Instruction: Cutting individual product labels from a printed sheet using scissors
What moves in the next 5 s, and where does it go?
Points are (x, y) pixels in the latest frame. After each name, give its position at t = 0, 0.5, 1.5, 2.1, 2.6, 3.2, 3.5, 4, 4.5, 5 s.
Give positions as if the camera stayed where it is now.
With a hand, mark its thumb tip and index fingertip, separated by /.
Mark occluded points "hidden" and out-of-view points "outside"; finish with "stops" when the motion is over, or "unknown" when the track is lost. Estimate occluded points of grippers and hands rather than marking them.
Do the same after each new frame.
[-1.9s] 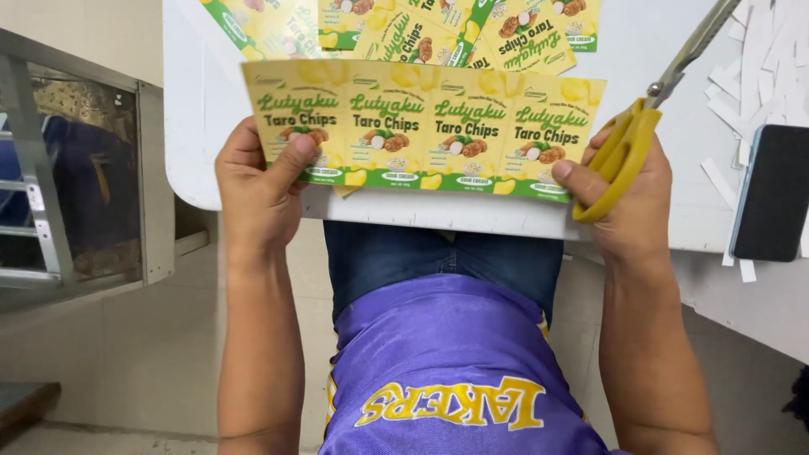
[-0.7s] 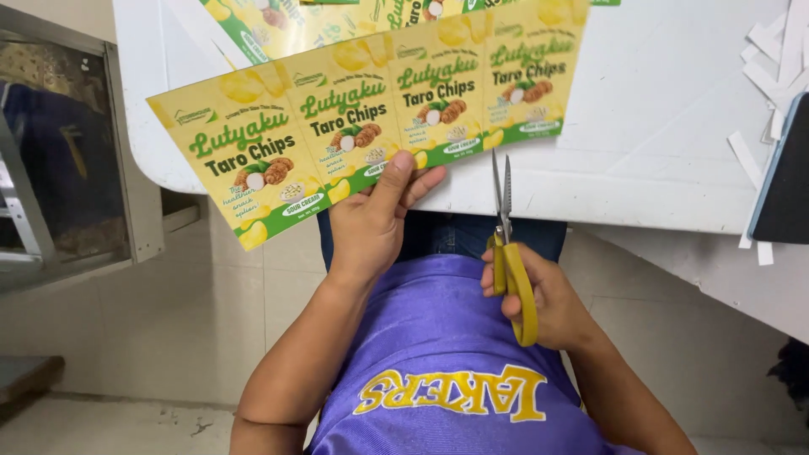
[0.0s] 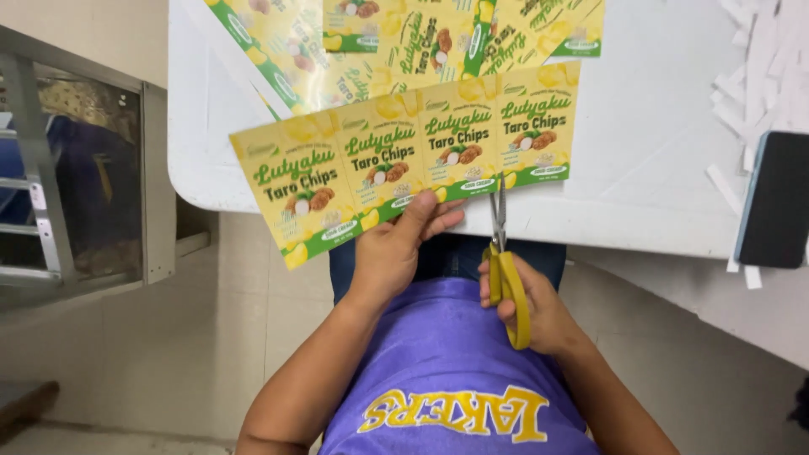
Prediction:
yellow-handled scissors: (503, 259) (512, 246) (513, 249) (513, 249) (514, 250) (514, 250) (513, 248) (510, 249) (510, 232) (512, 230)
right hand: (503, 311)/(479, 267) (511, 301)/(480, 253) (517, 308)/(485, 256) (518, 309)/(485, 258) (516, 307)/(484, 258) (506, 301)/(484, 270) (498, 300)/(485, 270) (492, 302)/(484, 272) (507, 284)/(482, 254) (500, 285)/(484, 256)

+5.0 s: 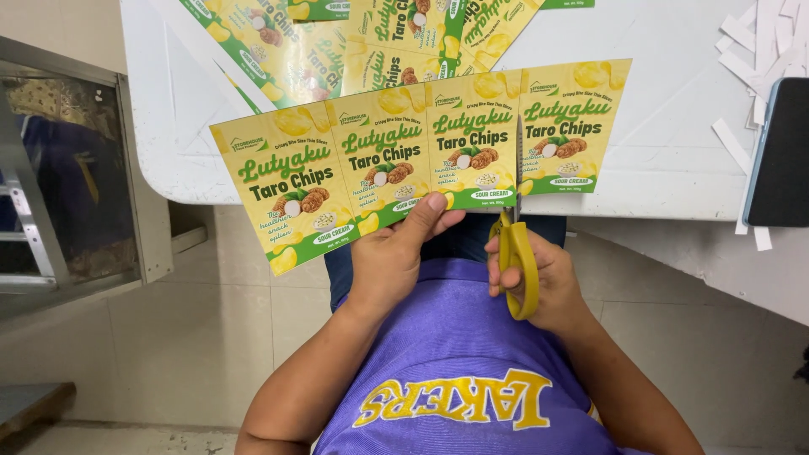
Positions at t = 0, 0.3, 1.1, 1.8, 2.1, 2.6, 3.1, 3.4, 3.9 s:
yellow-handled scissors: (516, 225) (520, 221) (516, 219) (516, 215) (517, 208) (507, 209) (587, 195) (616, 184) (504, 251)
yellow taro chips label strip: (426, 149) (428, 156) (424, 162) (421, 170) (422, 171) (358, 181) (398, 199) (430, 144) (435, 107)
left hand: (436, 211)/(435, 203) (441, 210)/(441, 201) (440, 214)/(438, 201) (438, 217)/(437, 205) (436, 227)/(435, 216) (415, 217)/(409, 200) (436, 260)/(423, 229) (418, 193)/(436, 204) (440, 170)/(454, 173)
right hand: (503, 283)/(486, 252) (512, 277)/(487, 246) (510, 272)/(484, 243) (511, 265)/(485, 245) (506, 258)/(484, 241) (503, 262)/(479, 245) (509, 240)/(537, 216) (596, 240)/(567, 208) (510, 305)/(471, 266)

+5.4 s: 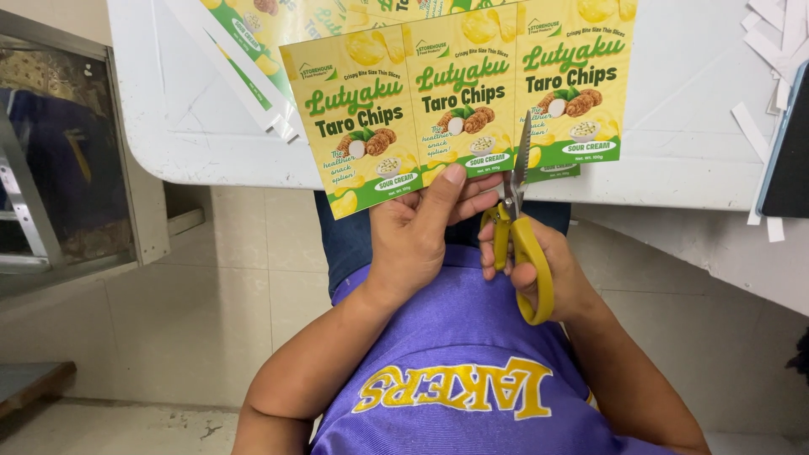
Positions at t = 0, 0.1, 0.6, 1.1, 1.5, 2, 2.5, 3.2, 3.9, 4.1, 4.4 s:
yellow taro chips label strip: (461, 99) (462, 98) (463, 100) (467, 101) (469, 101) (477, 102) (481, 106) (481, 104) (491, 122) stops
left hand: (462, 164)/(482, 163) (464, 163)/(484, 162) (464, 168)/(481, 165) (462, 170)/(480, 167) (462, 172)/(476, 165) (417, 160)/(413, 137) (418, 156)/(419, 150) (421, 157)/(421, 145) (429, 172)/(429, 161) stops
right hand: (524, 277)/(480, 238) (524, 275)/(480, 237) (520, 273)/(480, 243) (511, 279)/(482, 247) (508, 282)/(482, 248) (516, 278)/(487, 247) (515, 274)/(487, 244) (511, 276)/(487, 246) (522, 274)/(492, 244) (520, 275)/(491, 244) (512, 279)/(491, 246)

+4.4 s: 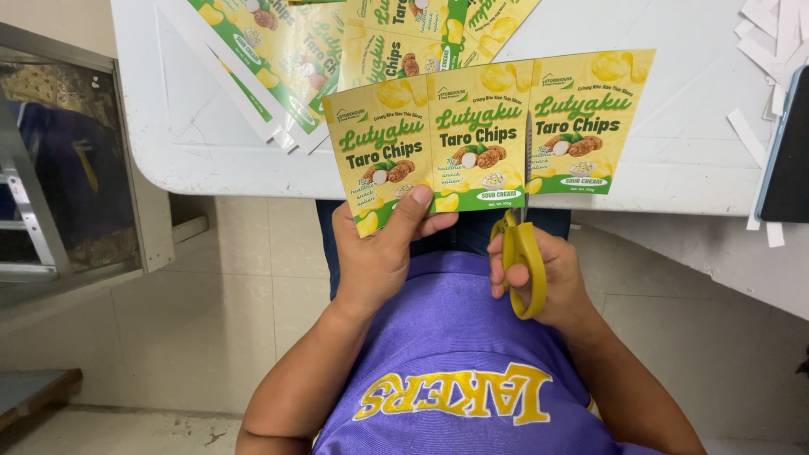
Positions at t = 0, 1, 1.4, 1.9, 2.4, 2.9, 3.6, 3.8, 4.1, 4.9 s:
yellow-handled scissors: (522, 227) (526, 233) (525, 224) (510, 217) (576, 195) (526, 252) (504, 233) stops
yellow taro chips label strip: (482, 135) (485, 165) (479, 172) (399, 173) (459, 197) (459, 91) (489, 102) (492, 102) stops
left hand: (423, 185)/(426, 175) (434, 204)/(435, 203) (431, 208)/(433, 208) (396, 206)/(390, 198) (433, 242)/(427, 235) (426, 152)/(426, 145) (451, 158)/(457, 156) (456, 159)/(459, 160) stops
right hand: (509, 286)/(488, 254) (518, 278)/(488, 250) (516, 268)/(488, 249) (507, 265)/(482, 250) (511, 244)/(524, 227) (538, 307)/(492, 252) (508, 290)/(473, 254) (507, 289)/(473, 251) (507, 285)/(472, 251) (506, 281)/(474, 255)

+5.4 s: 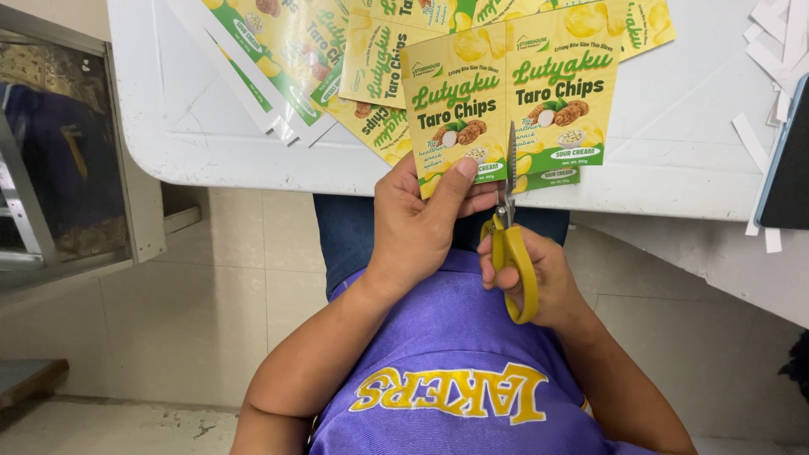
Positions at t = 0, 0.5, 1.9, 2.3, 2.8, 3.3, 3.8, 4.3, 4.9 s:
yellow-handled scissors: (509, 227) (510, 228) (518, 239) (526, 244) (527, 247) (528, 247) (531, 243) (530, 234) (519, 225)
yellow taro chips label strip: (508, 101) (509, 100) (519, 144) (525, 161) (527, 164) (527, 161) (525, 172) (520, 175) (464, 171)
left hand: (473, 156)/(475, 159) (470, 159)/(472, 157) (466, 151)/(466, 168) (479, 154)/(479, 168) (479, 164)/(478, 178) (483, 163)/(482, 176) (485, 171)/(484, 184) (486, 175)/(485, 187) (462, 166)/(463, 171)
right hand: (503, 283)/(479, 254) (494, 284)/(480, 256) (507, 289)/(489, 260) (516, 284)/(488, 257) (517, 281)/(490, 257) (513, 281)/(490, 258) (522, 282)/(488, 259) (516, 278)/(489, 257) (522, 274)/(488, 257)

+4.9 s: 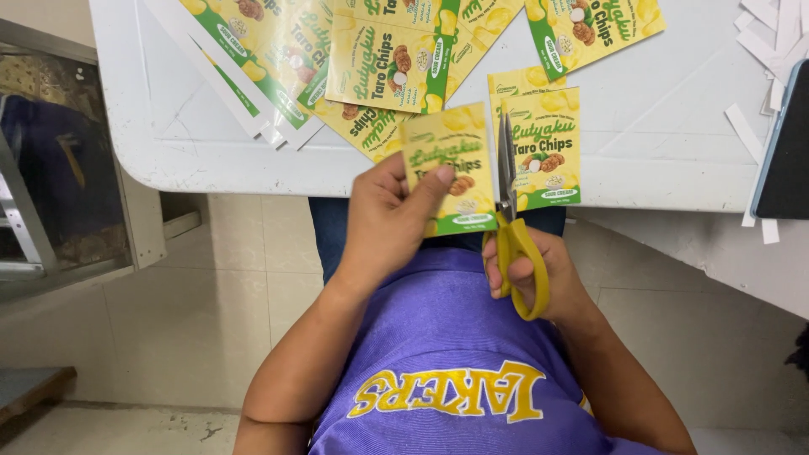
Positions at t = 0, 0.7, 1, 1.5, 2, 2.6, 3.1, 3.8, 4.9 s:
yellow-handled scissors: (511, 222) (600, 242) (596, 227) (640, 217) (615, 216) (658, 199) (655, 227) (670, 193) (724, 195)
yellow taro chips label strip: (450, 171) (527, 117) (541, 111) (624, 99) stops
yellow taro chips label strip: (392, 44) (392, 44) (392, 44) (392, 44) outside (432, 100) (427, 200) (540, 96) (506, 146)
left hand: (449, 165)/(450, 170) (511, 167)/(485, 115) (526, 174)/(513, 118) (451, 82)/(413, 31) (365, 73)/outside (310, 181)/(288, 109) (279, 209)/(275, 175) (425, 205)/(361, 112) (446, 210)/(442, 167)
right hand: (514, 272)/(481, 255) (616, 296)/(554, 262) (593, 266)/(554, 243) (634, 264)/(586, 233) (600, 264)/(567, 230) (603, 241)/(598, 202) (570, 249)/(599, 222) (583, 214)/(600, 200) (603, 212)/(624, 179)

